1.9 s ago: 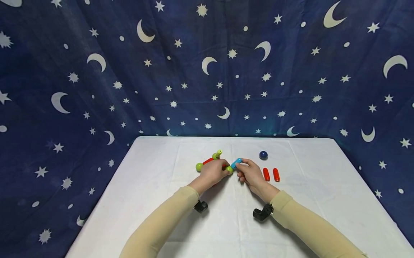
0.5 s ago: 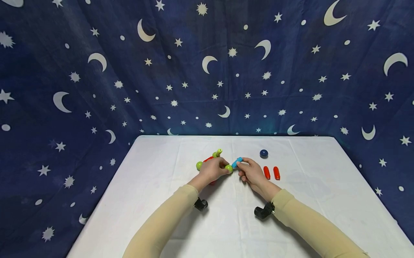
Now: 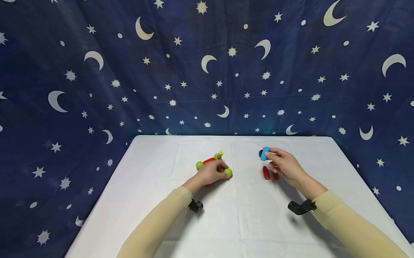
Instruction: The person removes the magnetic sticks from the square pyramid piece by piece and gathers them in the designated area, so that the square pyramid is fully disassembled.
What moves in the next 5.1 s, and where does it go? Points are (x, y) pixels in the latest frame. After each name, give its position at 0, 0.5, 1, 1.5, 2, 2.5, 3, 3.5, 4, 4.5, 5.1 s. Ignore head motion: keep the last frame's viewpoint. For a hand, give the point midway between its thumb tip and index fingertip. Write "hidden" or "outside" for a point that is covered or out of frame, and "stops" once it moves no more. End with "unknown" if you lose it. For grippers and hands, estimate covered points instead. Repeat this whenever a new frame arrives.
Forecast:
light blue magnetic stick: (265, 153) (288, 173) (283, 174) stops
yellow-green magnetic stick: (220, 154) (224, 159) (225, 159) (227, 164) (228, 167) (230, 160) (232, 160) (232, 160) (232, 160) (233, 160) (245, 153)
green magnetic ball: (217, 157) (221, 161) (223, 161) (225, 166) (227, 169) stops
red magnetic stick: hidden (224, 167) (224, 168) (226, 174) (227, 177) stops
green magnetic ball: (228, 173) (226, 179) (224, 181) (224, 185) (225, 189) stops
magnetic stick and ball frame: (204, 166) (207, 165) (208, 165) (209, 166) (211, 169) (211, 169) (209, 180) stops
left hand: (229, 174) (227, 180) (225, 181) (225, 185) (226, 188) (226, 189) (225, 165) (229, 169) stops
right hand: (267, 153) (291, 171) (286, 173) (284, 159) (235, 166) (232, 157) (235, 158) (235, 159) (235, 159) (236, 159) (249, 152)

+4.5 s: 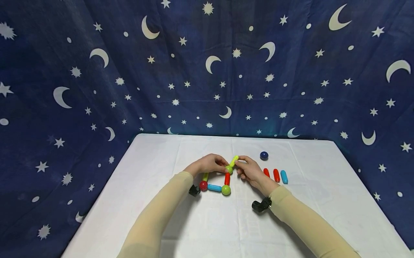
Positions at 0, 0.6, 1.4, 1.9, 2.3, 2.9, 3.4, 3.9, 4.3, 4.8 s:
yellow-green magnetic stick: (234, 161) (247, 154) (294, 175) stops
right hand: (237, 160) (251, 153) (297, 174) (296, 176) (296, 176) (296, 162) (257, 162) (236, 170) (231, 172) (231, 172)

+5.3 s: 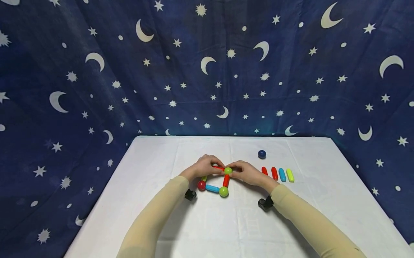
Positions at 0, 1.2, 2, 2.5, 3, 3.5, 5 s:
green magnetic ball: (228, 171) (229, 171) (235, 174) (234, 175) (234, 181) stops
magnetic stick and ball frame: (208, 180) (208, 180) (206, 168) (202, 164) stops
left hand: (226, 172) (225, 172) (231, 182) (229, 179) (230, 184) stops
right hand: (229, 172) (230, 172) (236, 175) (236, 177) (236, 182) stops

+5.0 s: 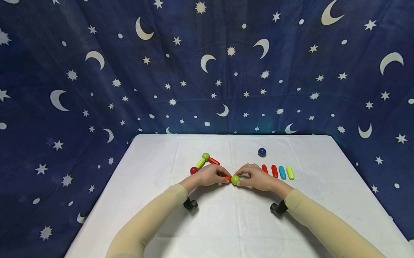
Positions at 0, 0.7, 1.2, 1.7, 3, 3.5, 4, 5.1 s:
green magnetic ball: (235, 180) (271, 150) stops
left hand: (231, 181) (230, 183) (231, 183) (230, 184) (230, 184) (230, 184) (218, 181) (221, 182)
right hand: (237, 181) (273, 151) (276, 152) (275, 154) (275, 153) (274, 152) (269, 145) (230, 183)

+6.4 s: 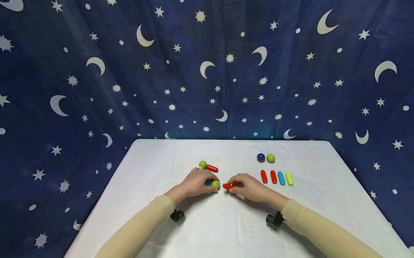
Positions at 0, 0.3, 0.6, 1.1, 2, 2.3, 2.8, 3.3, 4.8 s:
red magnetic stick: (228, 186) (255, 172) (288, 166) (299, 176) stops
green magnetic ball: (215, 185) (216, 185) (216, 185) (216, 185) (216, 185) (216, 186) (225, 184) stops
right hand: (230, 189) (257, 174) (289, 167) (302, 176) (301, 176) (303, 171) (261, 171) (227, 186) (227, 188)

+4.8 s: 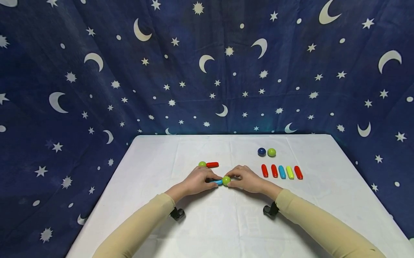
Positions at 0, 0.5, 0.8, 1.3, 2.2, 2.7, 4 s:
green magnetic ball: (226, 181) (228, 179) (245, 164) (281, 146) (281, 152) stops
right hand: (228, 182) (229, 180) (246, 166) (284, 148) (285, 153) (285, 154) (288, 146)

